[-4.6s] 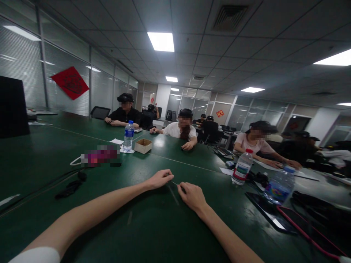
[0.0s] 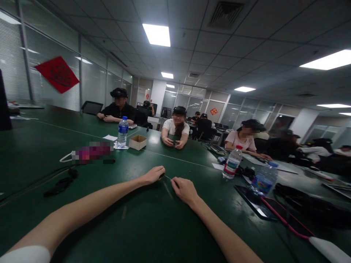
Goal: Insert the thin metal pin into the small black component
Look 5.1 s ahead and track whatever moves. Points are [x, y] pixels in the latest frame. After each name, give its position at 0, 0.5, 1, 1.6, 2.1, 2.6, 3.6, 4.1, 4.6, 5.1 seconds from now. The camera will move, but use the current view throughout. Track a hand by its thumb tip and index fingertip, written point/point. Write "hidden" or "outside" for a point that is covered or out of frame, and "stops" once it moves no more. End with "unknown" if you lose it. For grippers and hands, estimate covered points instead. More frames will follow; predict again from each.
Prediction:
thin metal pin: [168, 178] [168, 178] [161, 190] [169, 177] [171, 176] [170, 178] stops
right hand: [172, 181]/[173, 184] [172, 181]/[173, 185] [168, 189]/[170, 191] [173, 180]/[174, 184] [174, 179]/[174, 184] [173, 180]/[175, 184] [172, 180]/[171, 177] [171, 181]/[172, 182] [169, 184]/[173, 186] [170, 180]/[174, 186]

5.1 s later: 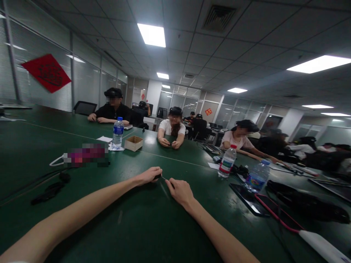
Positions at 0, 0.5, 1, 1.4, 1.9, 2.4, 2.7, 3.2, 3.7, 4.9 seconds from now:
thin metal pin: [164, 178] [164, 178] [160, 182] [164, 179] [164, 179] [164, 179] [164, 179] [164, 180] [159, 187] [162, 178]
right hand: [167, 180]/[171, 186] [167, 181]/[170, 186] [163, 185]/[168, 189] [167, 180]/[170, 186] [166, 181]/[170, 186] [167, 180]/[171, 186] [166, 181]/[170, 186] [166, 182]/[170, 187] [162, 188]/[168, 191] [164, 180]/[168, 186]

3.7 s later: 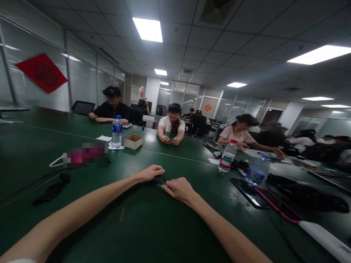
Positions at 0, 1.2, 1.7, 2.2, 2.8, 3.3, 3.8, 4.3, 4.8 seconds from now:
small black component: [159, 177] [157, 175] [157, 177] [157, 173] [157, 174] [156, 176] [157, 173] [159, 168] [158, 171]
thin metal pin: [160, 185] [163, 175] [162, 178] [163, 174] [163, 175] [162, 178] [161, 177] [167, 174] [167, 174]
left hand: [166, 171]/[160, 175] [165, 168]/[160, 174] [166, 172]/[160, 177] [164, 166]/[160, 172] [164, 167]/[160, 173] [165, 170]/[160, 175] [163, 164]/[161, 171] [164, 171]/[164, 166] [165, 175]/[163, 171]
right hand: [163, 185]/[169, 188] [165, 177]/[169, 183] [164, 180]/[171, 186] [164, 178]/[169, 184] [164, 177]/[169, 183] [162, 182]/[168, 187] [163, 179]/[168, 184] [170, 176]/[174, 182] [169, 176]/[174, 182]

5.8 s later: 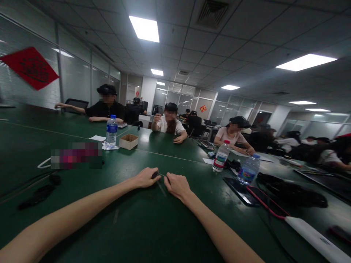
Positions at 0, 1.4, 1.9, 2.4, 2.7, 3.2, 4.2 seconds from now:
right hand: [165, 177]/[168, 180] [169, 177]/[164, 172] [167, 178]/[163, 173] [167, 179]/[167, 176] [167, 178]/[166, 176] [166, 177]/[168, 178] [166, 176]/[170, 180]

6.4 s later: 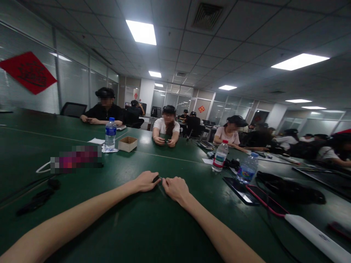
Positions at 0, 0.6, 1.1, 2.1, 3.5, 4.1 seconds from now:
thin metal pin: [161, 179] [156, 189] [162, 179] [158, 186] [161, 181] hidden
right hand: [163, 178]/[168, 185] [161, 187]/[166, 190] [163, 179]/[168, 186] [160, 187]/[167, 191] [164, 181]/[170, 189] [154, 188]/[161, 191]

